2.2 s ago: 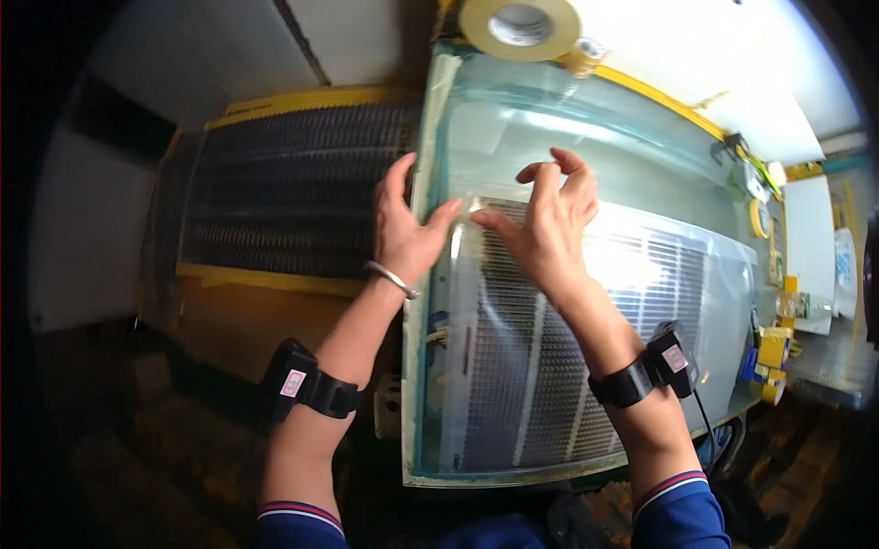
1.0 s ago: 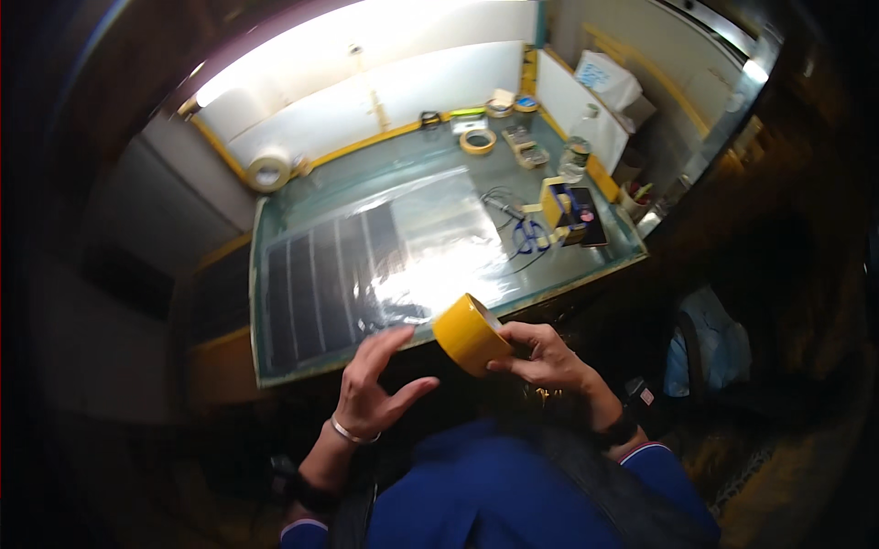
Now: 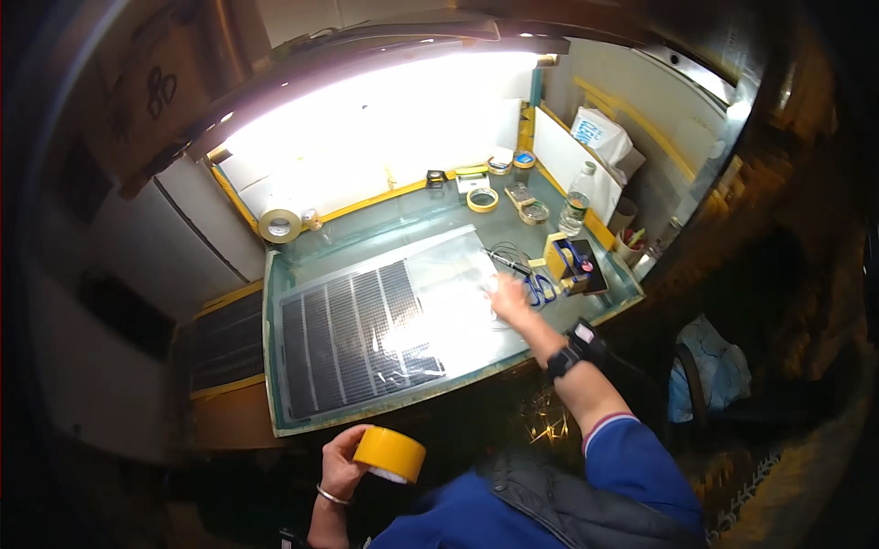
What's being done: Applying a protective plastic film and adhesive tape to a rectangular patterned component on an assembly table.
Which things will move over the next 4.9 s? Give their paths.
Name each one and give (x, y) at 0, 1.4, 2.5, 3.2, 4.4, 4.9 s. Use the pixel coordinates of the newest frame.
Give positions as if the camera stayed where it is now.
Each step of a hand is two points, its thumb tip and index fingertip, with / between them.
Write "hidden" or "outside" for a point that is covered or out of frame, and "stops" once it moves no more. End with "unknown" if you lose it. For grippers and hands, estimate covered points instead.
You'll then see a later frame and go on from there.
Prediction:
wide yellow tape roll: (390, 454) (329, 448) (330, 457) (336, 459) (316, 477) (322, 473)
left hand: (382, 456)/(375, 429) (368, 438)/(350, 423) (357, 448)/(347, 448) (361, 451)/(347, 453) (349, 468)/(341, 469) (345, 455)/(336, 434)
right hand: (486, 294)/(491, 282) (396, 473)/(389, 444) (391, 483)/(384, 460) (392, 485)/(387, 461) (384, 491)/(372, 471) (379, 493)/(364, 463)

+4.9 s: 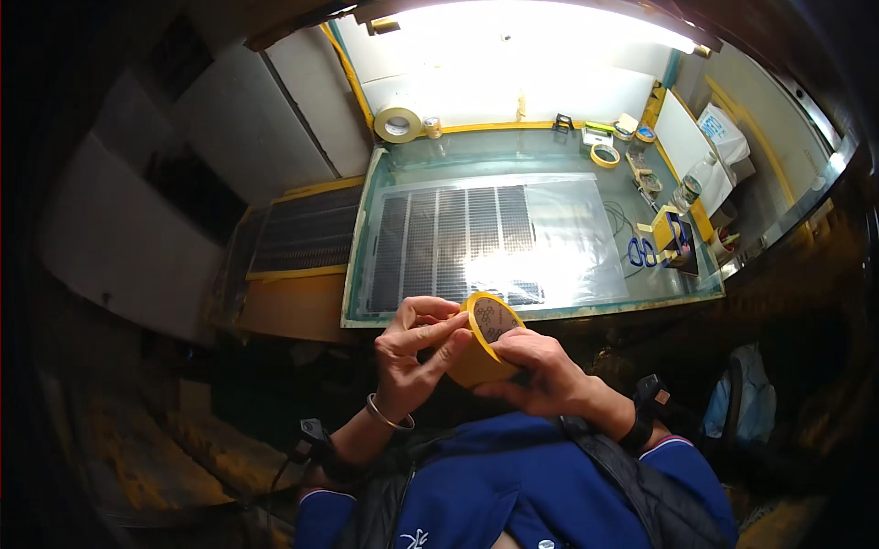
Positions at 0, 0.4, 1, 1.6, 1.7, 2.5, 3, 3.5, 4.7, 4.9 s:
wide yellow tape roll: (486, 338) (488, 335) (496, 343) (489, 331) (489, 332) (581, 304) (609, 296) (609, 297) (475, 294) (475, 294)
long yellow tape strip: hidden hidden hidden hidden hidden (465, 319) (467, 314) (470, 315) (362, 393) (362, 398)
left hand: (468, 340)/(468, 315) (463, 328)/(462, 325) (469, 331)/(466, 299) (460, 318)/(458, 317) (454, 312)/(455, 316) (377, 317)/(378, 317) (361, 309)/(360, 313) (349, 310)/(349, 312) (248, 462)/(248, 456) (252, 485)/(254, 480)
right hand: (484, 394)/(483, 356) (479, 381)/(489, 353) (501, 324)/(495, 318) (481, 362)/(500, 329) (480, 365)/(494, 337) (574, 328)/(580, 299) (587, 314)/(601, 305) (585, 311)/(602, 303) (637, 244)/(644, 239) (644, 246)/(650, 241)

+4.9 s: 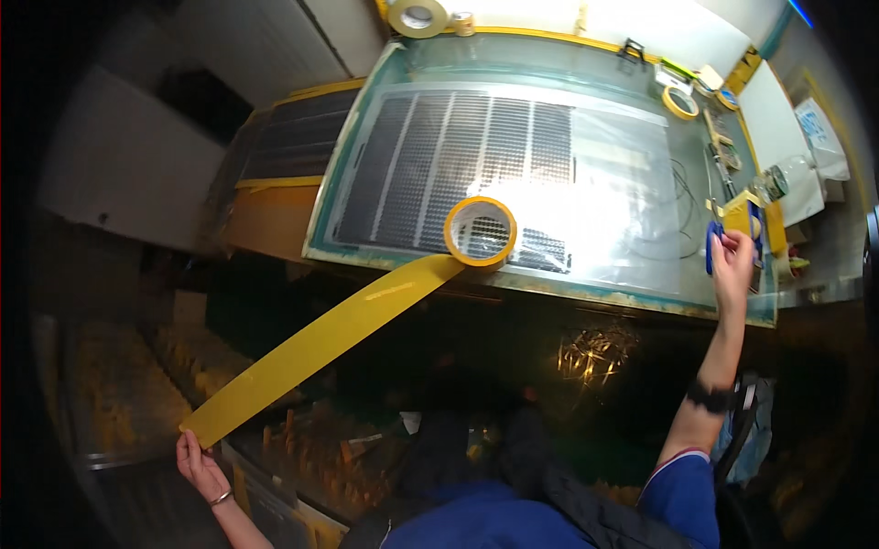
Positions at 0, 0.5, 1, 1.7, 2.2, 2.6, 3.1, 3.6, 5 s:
wide yellow tape roll: (481, 232) (481, 232) (481, 232) (481, 232) (481, 232) (481, 232) (481, 232) (481, 232) (691, 157)
blue-handled scissors: (714, 236) (482, 347) (475, 324) (475, 324) (476, 325) (472, 316) (470, 316) (469, 317) (672, 139)
long yellow tape strip: (319, 343) (310, 375) (312, 378) (313, 378) (308, 380) (311, 381) (312, 381) (316, 379) hidden
left hand: (185, 436)/(190, 430) (196, 503)/(201, 497) (207, 507)/(211, 503) (209, 508)/(212, 502) (197, 503)/(202, 499) (200, 506)/(203, 500) (203, 506)/(206, 501) (210, 503)/(212, 496) (122, 330)/(123, 334)
right hand: (714, 236)/(722, 232) (481, 368)/(472, 361) (466, 336)/(458, 334) (465, 337)/(460, 335) (469, 343)/(455, 328) (459, 331)/(449, 317) (456, 330)/(449, 319) (455, 331)/(451, 323) (671, 165)/(678, 158)

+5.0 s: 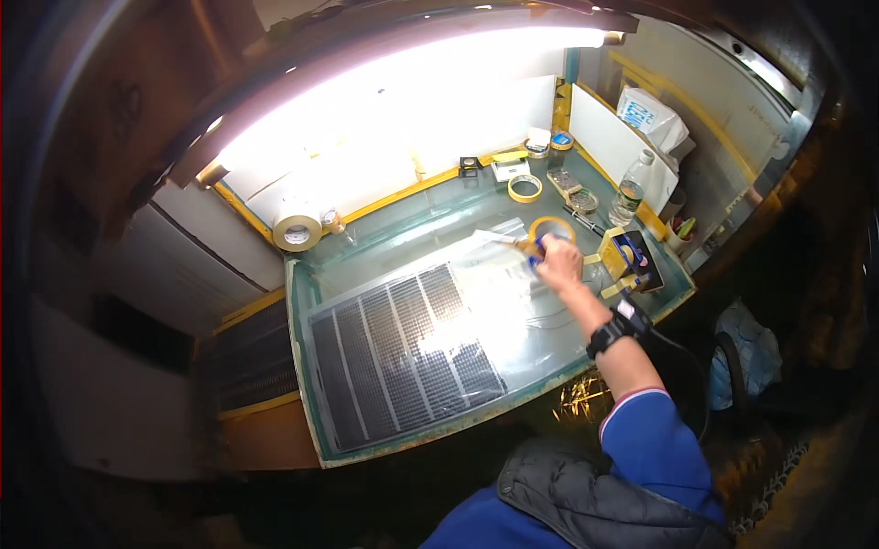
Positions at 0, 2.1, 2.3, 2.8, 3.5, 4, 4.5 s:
wide yellow tape roll: (551, 236) hidden (551, 212) stops
blue-handled scissors: (526, 247) (591, 298) stops
long yellow tape strip: hidden (332, 411) (374, 381) (388, 323) (389, 306) stops
left hand: outside (282, 481)/(280, 479) (288, 427)/(285, 416) (298, 356)/(297, 353) (307, 336)/(306, 340) stops
right hand: (539, 256)/(541, 247) (430, 281)/(443, 258) (501, 300)/(508, 295) (526, 247)/(528, 245) (515, 226)/(521, 211) (521, 224)/(528, 212) (522, 229)/(530, 216)

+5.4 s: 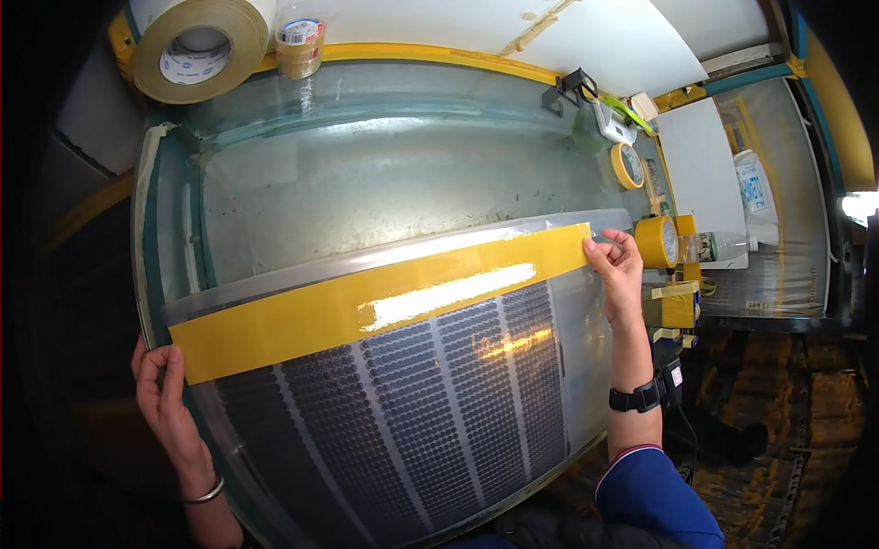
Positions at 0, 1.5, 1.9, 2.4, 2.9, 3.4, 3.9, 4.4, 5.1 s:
wide yellow tape roll: (657, 242) (657, 242) (657, 242) (657, 242) (690, 258) outside outside outside outside
long yellow tape strip: (391, 298) (396, 278) (423, 275) stops
left hand: (164, 352)/(177, 351) (238, 352)/(198, 298) (218, 345)/(186, 293) unknown
right hand: (588, 242)/(602, 232) (592, 235)/(608, 229) (325, 412)/(309, 340) (592, 236)/(604, 209) (669, 267)/(681, 262) outside outside outside outside

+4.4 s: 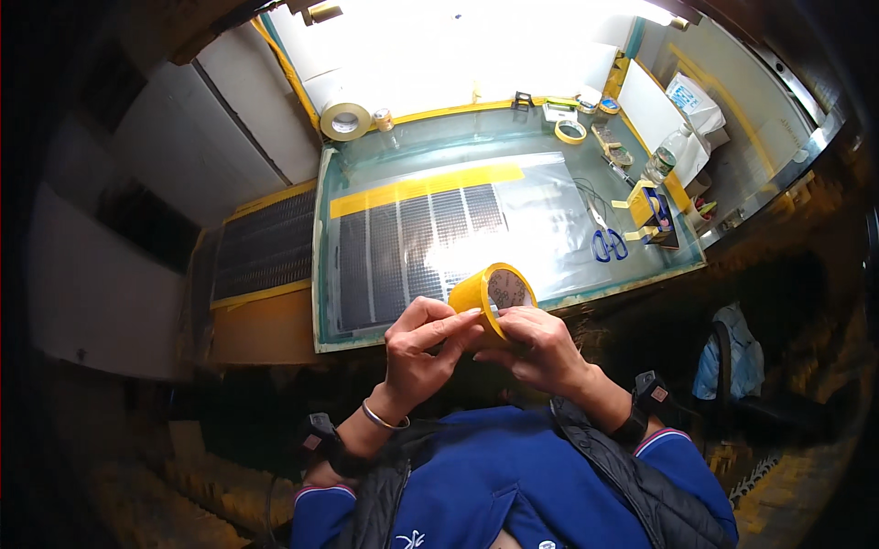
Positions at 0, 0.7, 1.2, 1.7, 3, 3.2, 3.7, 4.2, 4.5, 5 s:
wide yellow tape roll: (493, 302) (467, 344) (449, 348) (595, 276) (466, 294) stops
blue-handled scissors: (604, 236) (604, 236) (604, 236) (604, 236) (604, 236) (601, 232) (586, 321) (484, 364) stops
left hand: (476, 331)/(476, 309) (449, 346)/(440, 322) (401, 340)/(403, 341) (333, 333)/(332, 335) (241, 421)/(243, 422) (248, 446)/(248, 445) (275, 548)/(274, 542) outside outside outside
right hand: (484, 358)/(493, 330) (461, 379)/(465, 356) (461, 383)/(464, 347) (580, 295)/(588, 287) (540, 275)/(542, 261) (599, 243)/(609, 240) (582, 342)/(579, 325) (482, 376)/(472, 376) (476, 373)/(467, 373) (474, 373)/(469, 372)

